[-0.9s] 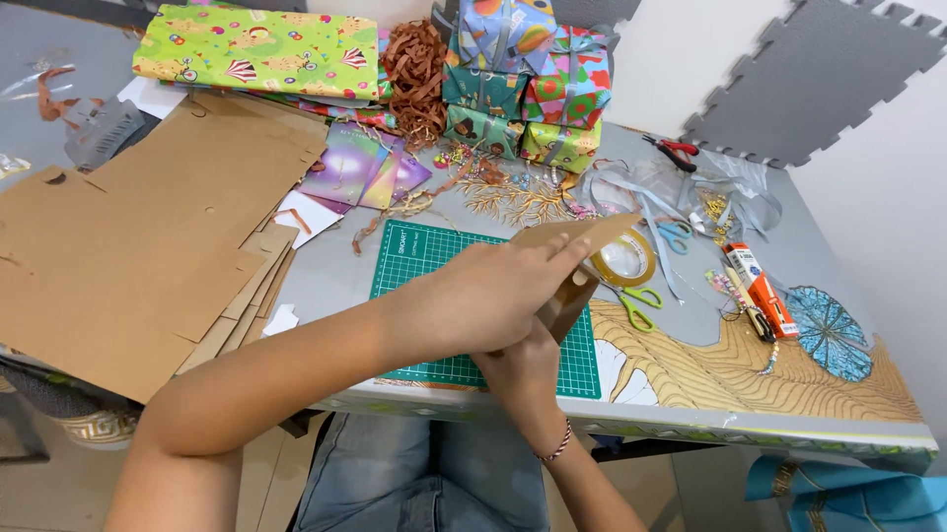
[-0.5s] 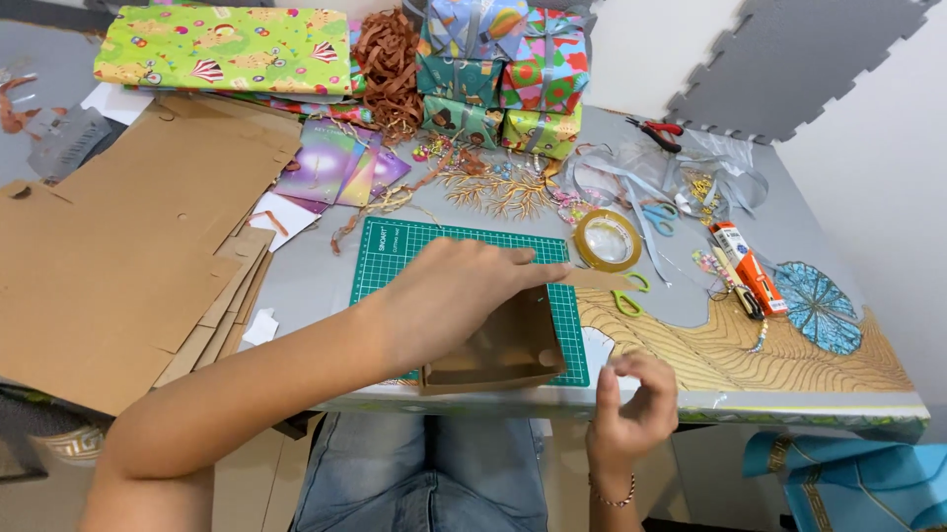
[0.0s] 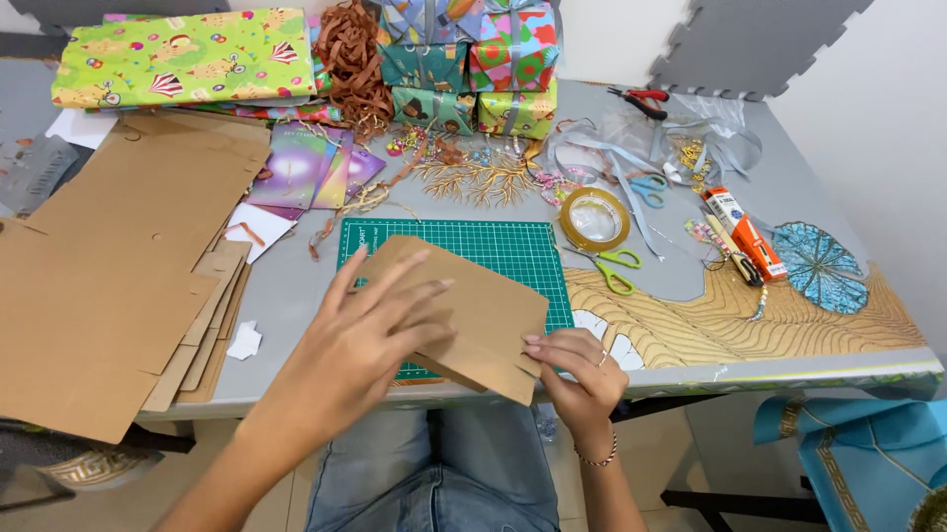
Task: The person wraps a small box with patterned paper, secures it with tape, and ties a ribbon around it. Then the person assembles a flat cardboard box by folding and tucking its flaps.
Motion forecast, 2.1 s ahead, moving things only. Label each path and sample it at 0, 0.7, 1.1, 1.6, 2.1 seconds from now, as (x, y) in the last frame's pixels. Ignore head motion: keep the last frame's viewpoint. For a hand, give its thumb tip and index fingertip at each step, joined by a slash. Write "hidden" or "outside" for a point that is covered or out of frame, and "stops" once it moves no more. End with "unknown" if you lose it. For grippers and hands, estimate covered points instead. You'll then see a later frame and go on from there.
brown cardboard box: (459, 318) (414, 311) (409, 299) stops
left hand: (421, 354)/(448, 341) (439, 400)/(441, 388) (447, 366)/(446, 365) (460, 358)/(451, 366) (463, 360)/(463, 366)
right hand: (534, 349)/(532, 348) (476, 382)/(476, 373) (483, 353)/(480, 346) (482, 354)/(486, 351) (481, 357)/(488, 358)

